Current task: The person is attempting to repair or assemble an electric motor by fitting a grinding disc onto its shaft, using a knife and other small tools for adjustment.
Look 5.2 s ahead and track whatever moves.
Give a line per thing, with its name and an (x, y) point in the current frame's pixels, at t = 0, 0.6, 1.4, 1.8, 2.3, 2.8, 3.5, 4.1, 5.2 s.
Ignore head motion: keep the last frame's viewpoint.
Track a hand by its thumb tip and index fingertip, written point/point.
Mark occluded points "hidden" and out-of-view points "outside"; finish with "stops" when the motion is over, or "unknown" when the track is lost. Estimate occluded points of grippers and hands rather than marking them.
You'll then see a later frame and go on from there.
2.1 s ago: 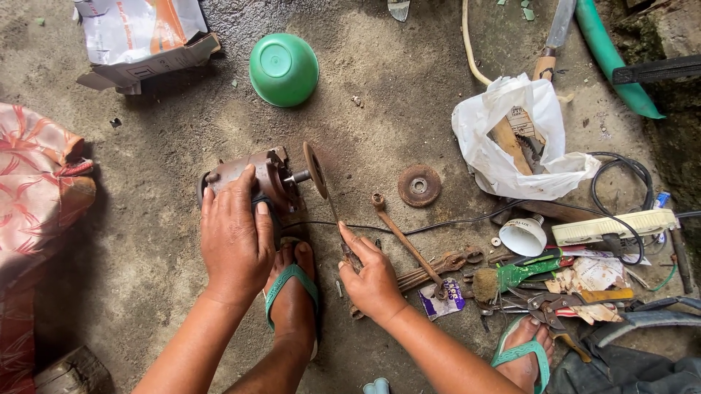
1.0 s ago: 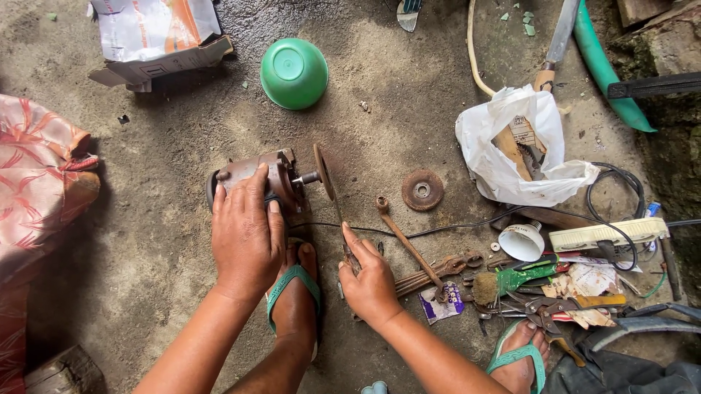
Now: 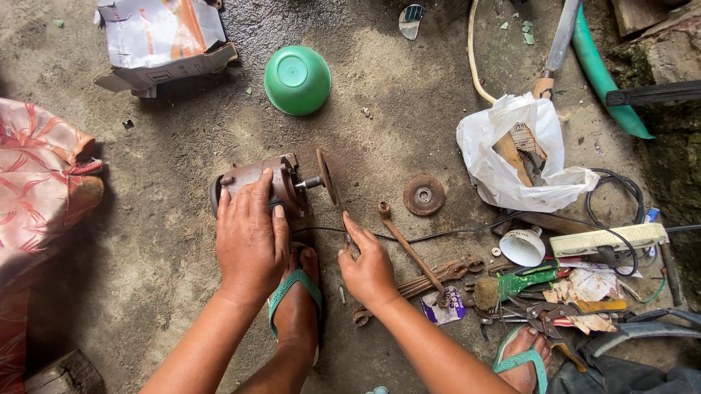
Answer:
short knife with dark wooden handle: (346, 228) (340, 215) (346, 227) (346, 231) (349, 235) (362, 269) (339, 285) (336, 284) (372, 262)
left hand: (280, 212)/(270, 172) (278, 211)/(269, 172) (280, 212)/(270, 172) (279, 211)/(269, 170) (282, 212)/(269, 170) (277, 211)/(258, 173) (302, 235)/(323, 226) (297, 236)/(326, 216) (304, 229)/(303, 222)
right hand: (346, 254)/(343, 213) (342, 238)/(340, 198) (346, 256)/(342, 211) (346, 260)/(344, 214) (352, 263)/(350, 223) (362, 303)/(364, 269) (351, 321)/(337, 279) (349, 320)/(333, 278) (365, 294)/(360, 265)

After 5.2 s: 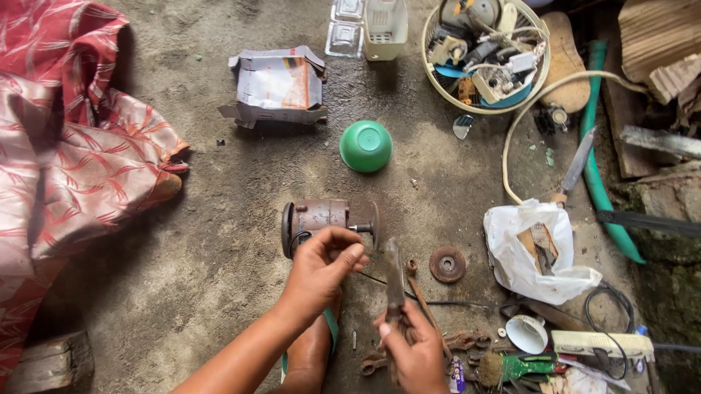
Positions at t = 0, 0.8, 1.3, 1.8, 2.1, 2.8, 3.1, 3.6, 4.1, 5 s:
short knife with dark wooden handle: (394, 304) (381, 286) (381, 289) (380, 291) (379, 292) (386, 319) (381, 322) (385, 323) (384, 295) (382, 295)
left hand: (360, 254)/(360, 248) (348, 263)/(352, 222) (347, 262)/(353, 221) (346, 262)/(352, 220) (345, 261)/(351, 219) (345, 254)/(347, 216) stops
right hand: (384, 332)/(382, 305) (375, 304)/(384, 272) (376, 309)/(384, 274) (376, 312)/(383, 277) (375, 312)/(383, 277) (380, 346)/(383, 309) (379, 349)/(370, 312) (380, 348)/(373, 319) (377, 313)/(386, 274) (374, 314)/(383, 275)

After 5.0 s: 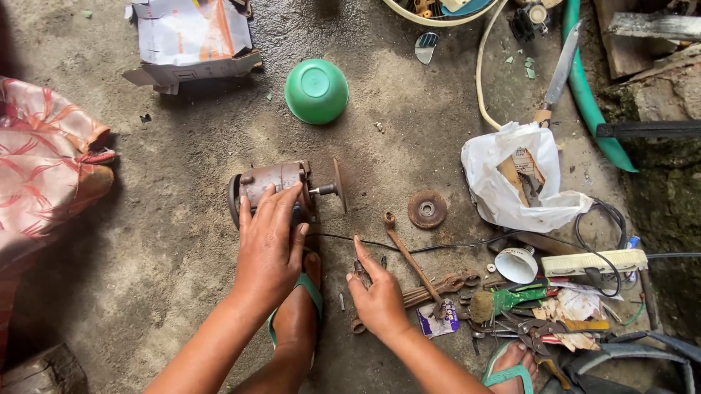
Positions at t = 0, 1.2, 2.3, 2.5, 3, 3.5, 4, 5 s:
short knife with dark wooden handle: (357, 258) (359, 253) (360, 255) (359, 254) (358, 258) (361, 289) (360, 284) (355, 281)
left hand: (302, 227)/(299, 187) (303, 226)/(298, 183) (306, 227)/(298, 187) (305, 227)/(298, 185) (306, 227)/(297, 185) (296, 222)/(293, 188) (301, 226)/(304, 223) (315, 228)/(313, 179)
right hand: (351, 280)/(356, 237) (356, 273)/(356, 231) (356, 278)/(361, 235) (357, 277)/(360, 233) (356, 281)/(359, 237) (357, 313)/(347, 273) (359, 313)/(342, 282) (362, 308)/(340, 280)

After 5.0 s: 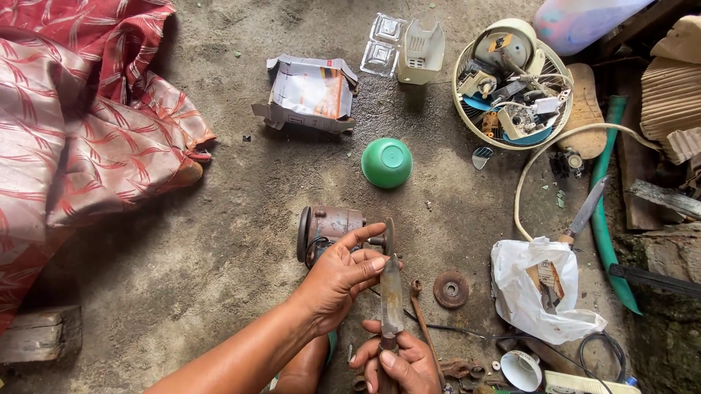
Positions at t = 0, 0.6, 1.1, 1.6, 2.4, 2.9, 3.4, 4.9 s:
short knife with dark wooden handle: (391, 326) (395, 323) (396, 319) (409, 285) (387, 274) (384, 279) (391, 272) (381, 311)
left hand: (382, 265)/(382, 228) (386, 260)/(393, 239) (385, 254)/(402, 250) (370, 262)/(376, 232) (352, 281)/(386, 235) (352, 282)/(385, 234) (340, 274)/(384, 238) (351, 282)/(380, 240)
right hand: (387, 356)/(368, 325) (390, 351)/(371, 321) (389, 346)/(371, 318) (392, 299)/(404, 277) (369, 289)/(376, 276) (369, 298)/(377, 284) (380, 287)/(387, 276) (374, 336)/(385, 318)

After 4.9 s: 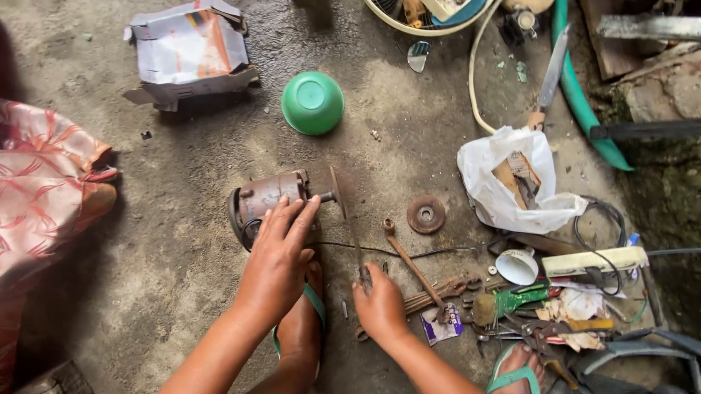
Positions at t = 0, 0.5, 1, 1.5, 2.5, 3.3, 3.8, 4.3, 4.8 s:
short knife with dark wooden handle: (360, 260) (356, 275) (359, 249) (356, 248) (357, 253) (358, 260) (357, 261) (355, 255) (351, 250)
right hand: (359, 288)/(367, 265) (357, 302)/(359, 278) (360, 268)/(362, 238) (358, 273)/(360, 242) (354, 270)/(357, 240) (355, 278)/(357, 247) (351, 276)/(353, 243) (349, 267)/(353, 239) (342, 258)/(349, 231)

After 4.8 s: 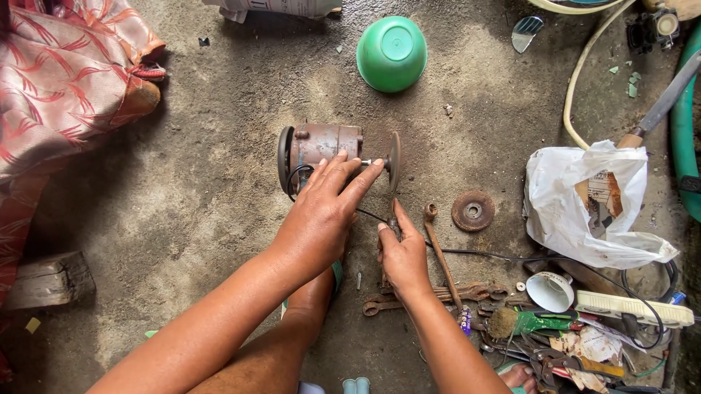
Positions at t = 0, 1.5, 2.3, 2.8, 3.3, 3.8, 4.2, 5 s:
short knife with dark wooden handle: (392, 219) (398, 202) (397, 218) (401, 225) (400, 238) (419, 262) (406, 228) (398, 221)
right hand: (382, 225)/(394, 198) (391, 212)/(399, 186) (388, 227)/(397, 197) (392, 237)/(403, 205) (392, 256)/(398, 224) (407, 281)/(414, 256) (391, 235)/(411, 207) (383, 231)/(400, 202)

